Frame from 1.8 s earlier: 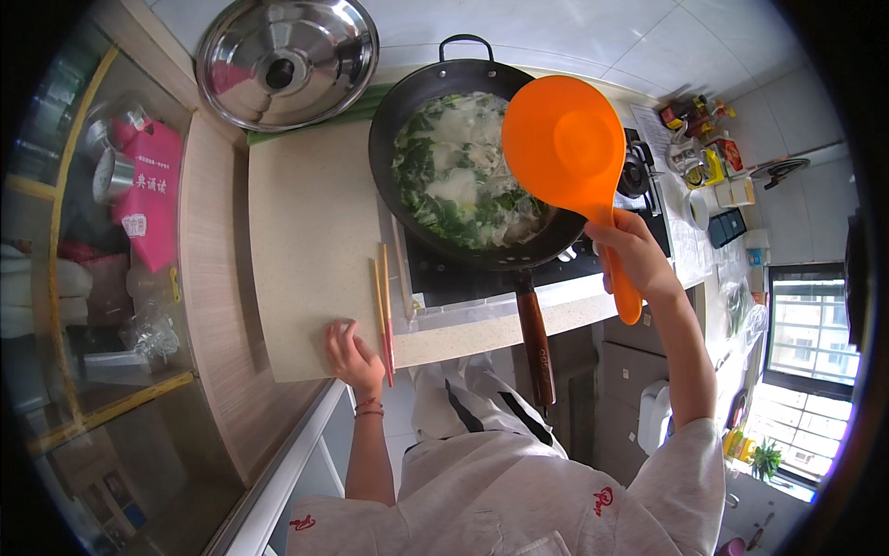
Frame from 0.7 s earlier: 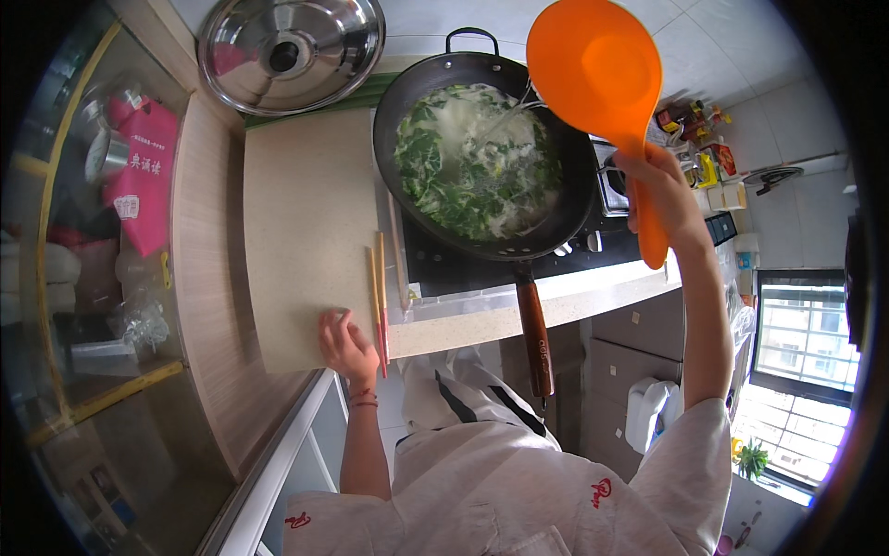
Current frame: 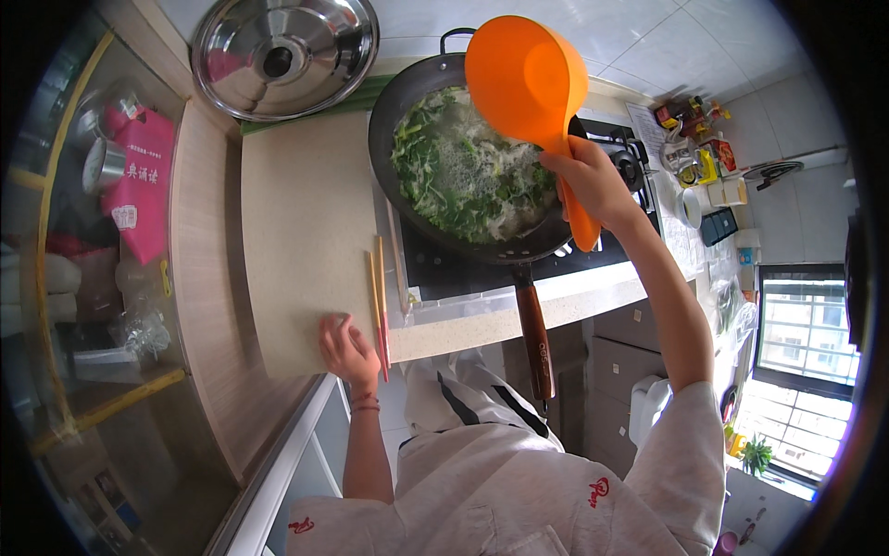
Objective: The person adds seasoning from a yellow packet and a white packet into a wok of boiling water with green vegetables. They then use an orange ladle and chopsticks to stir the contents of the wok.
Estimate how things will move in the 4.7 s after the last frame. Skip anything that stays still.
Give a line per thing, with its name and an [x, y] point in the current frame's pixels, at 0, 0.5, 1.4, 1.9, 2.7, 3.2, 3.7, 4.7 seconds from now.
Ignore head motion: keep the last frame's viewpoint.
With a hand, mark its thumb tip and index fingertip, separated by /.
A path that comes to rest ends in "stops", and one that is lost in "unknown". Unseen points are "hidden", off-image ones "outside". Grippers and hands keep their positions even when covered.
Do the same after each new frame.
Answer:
orange plastic ladle: [532, 95] [566, 82] [591, 150] [611, 130] [273, 281] stops
pair of wooden chopsticks with red ends: [379, 307] [379, 307] [379, 307] [379, 307] [393, 303] [457, 459] [667, 270] [555, 169]
left hand: [351, 329]/[349, 318] [349, 330]/[350, 319] [347, 329]/[347, 319] [383, 309]/[362, 310] [397, 309]/[387, 315] [400, 381]/[406, 362] [459, 315]/[458, 291] [372, 309]/[341, 301]
right hand: [545, 156]/[548, 168] [570, 136]/[574, 148] [611, 229]/[619, 239] [612, 183]/[607, 199] [281, 318]/[294, 321] [512, 453]/[532, 425] [639, 232]/[615, 243] [514, 195]/[519, 190]

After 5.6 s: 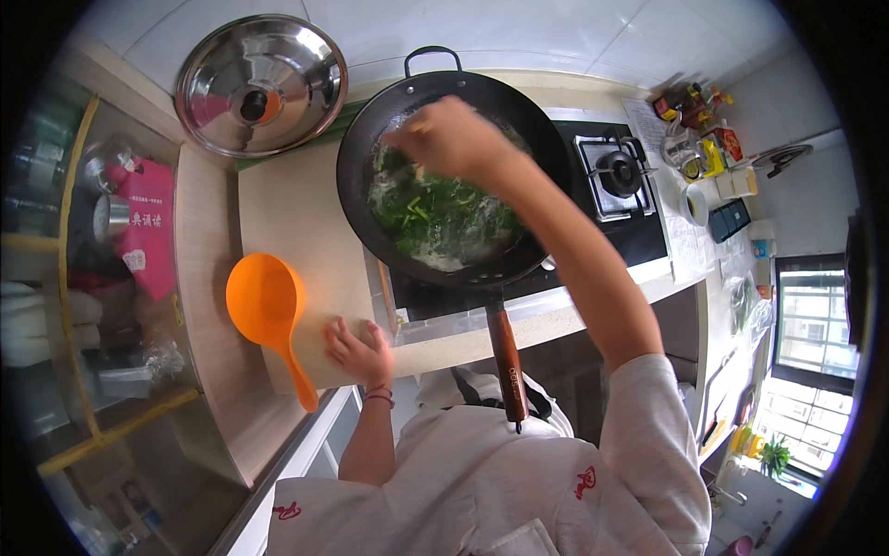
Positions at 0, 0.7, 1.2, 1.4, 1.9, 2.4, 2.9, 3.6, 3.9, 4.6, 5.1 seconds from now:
pair of wooden chopsticks with red ends: [403, 135] [501, 199] [569, 234] [520, 345] [337, 383] [388, 433] [510, 413] [475, 161] [544, 257] [281, 274] [261, 281]
left hand: [368, 325]/[339, 319] [369, 324]/[339, 317] [356, 325]/[341, 317] [385, 367]/[406, 353] [328, 389]/[355, 401] [395, 445]/[415, 444] [504, 427]/[532, 417] [390, 363]/[411, 356] [298, 391]/[284, 391] [305, 376]/[292, 359] [222, 462]/[209, 428]
right hand: [394, 136]/[414, 144] [469, 176]/[486, 184] [565, 198]/[571, 232] [521, 386]/[527, 381] [554, 310]/[562, 297] [549, 256]/[538, 247] [551, 476]/[557, 443] [475, 164]/[486, 167] [556, 239]/[569, 262] [300, 326]/[289, 315] [284, 331]/[263, 322]

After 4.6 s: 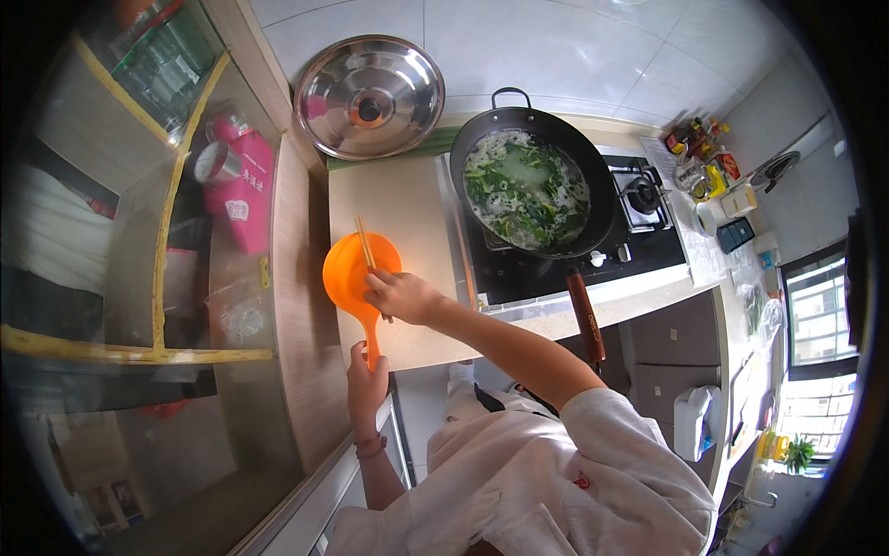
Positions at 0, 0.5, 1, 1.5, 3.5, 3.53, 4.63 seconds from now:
left hand: [385, 355]/[369, 341] [340, 383]/[329, 348] outside/[520, 539] [380, 366]/[365, 357] [425, 367]/[429, 374] [421, 371]/[424, 379] [370, 330]/[353, 328]
right hand: [386, 305]/[378, 294] [382, 298]/[362, 288] [542, 538]/[512, 511] [462, 330]/[454, 324] [428, 267]/[437, 254] [426, 267]/[435, 258] [376, 282]/[385, 268]

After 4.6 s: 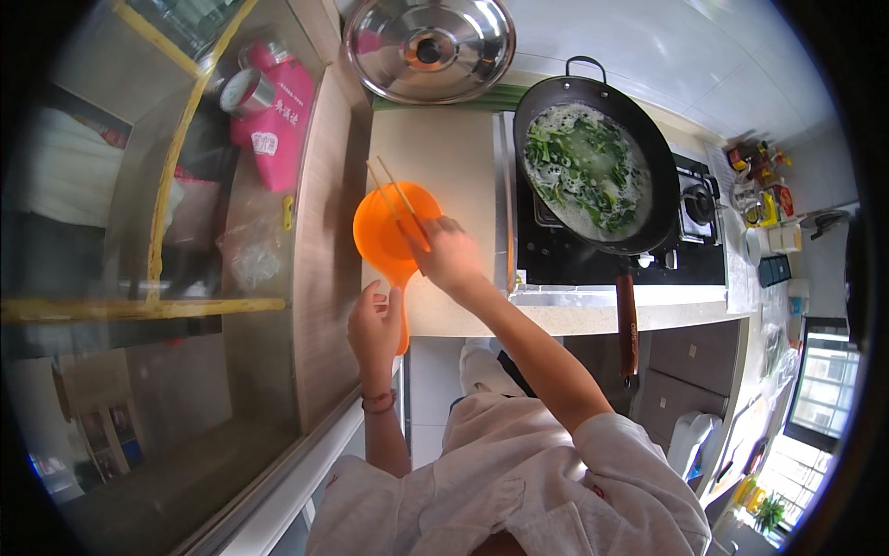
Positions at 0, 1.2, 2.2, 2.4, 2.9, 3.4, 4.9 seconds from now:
left hand: [397, 290]/[380, 284] [389, 293]/[376, 288] [492, 304]/[479, 285] [491, 300]/[477, 280] [488, 299]/[478, 282] [477, 299]/[471, 282] [475, 300]/[468, 282]
right hand: [412, 239]/[424, 225] [404, 232]/[416, 227] [637, 492]/[633, 503] [622, 446]/[620, 429] [604, 467]/[603, 442] [604, 441]/[604, 427] [616, 432]/[617, 417]

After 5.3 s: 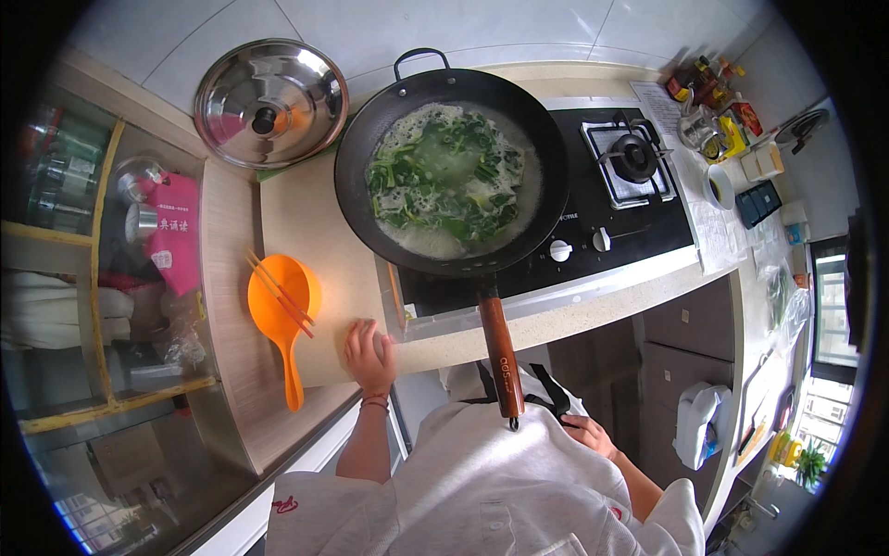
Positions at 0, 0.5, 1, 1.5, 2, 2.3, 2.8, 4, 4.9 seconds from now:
pair of wooden chopsticks with red ends: [281, 293] [281, 293] [281, 293] [267, 288] [467, 365] [467, 349] [405, 147] [438, 131] [606, 240]
left hand: [384, 338]/[373, 323] [384, 337]/[373, 322] [318, 303]/[300, 298] [291, 297]/[286, 284] [466, 362]/[492, 329] [470, 359]/[466, 298] [414, 346]/[387, 326] [427, 343]/[386, 320] [390, 347]/[381, 342]
right hand: [566, 451]/[559, 437] [567, 452]/[558, 438] [566, 449]/[559, 438] [564, 454]/[555, 440] [515, 468]/[540, 422] [471, 379]/[464, 355] [381, 121]/[415, 149] [457, 80]/[450, 117] [676, 224]/[629, 239]

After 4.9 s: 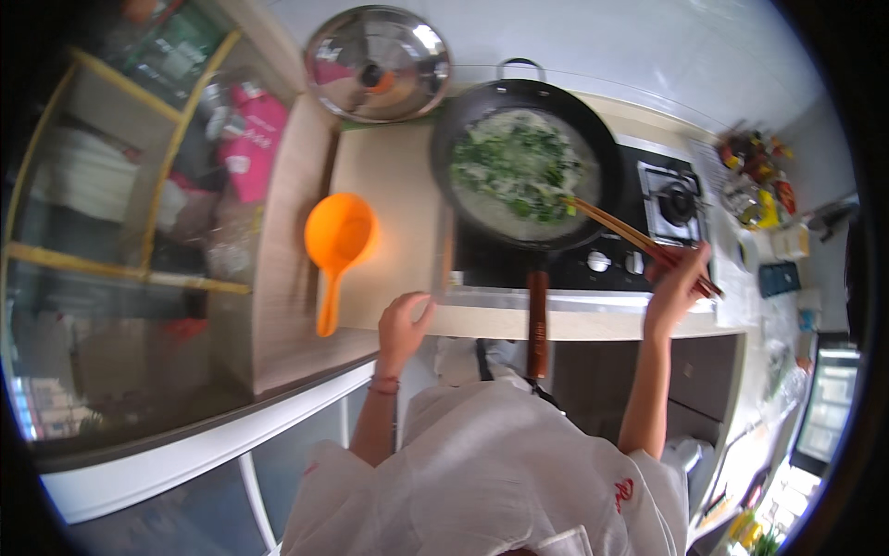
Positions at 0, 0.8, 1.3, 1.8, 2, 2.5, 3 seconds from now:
orange plastic ladle: [339, 243] [348, 245] [530, 430] outside outside outside outside
pair of wooden chopsticks with red ends: [646, 246] [365, 254] [552, 540] outside outside outside outside
left hand: [432, 304]/[424, 297] [346, 314]/[342, 309] [442, 494]/[449, 470] outside outside outside outside
right hand: [702, 245]/[663, 252] [454, 242]/[415, 262] outside/[575, 545] outside outside outside outside

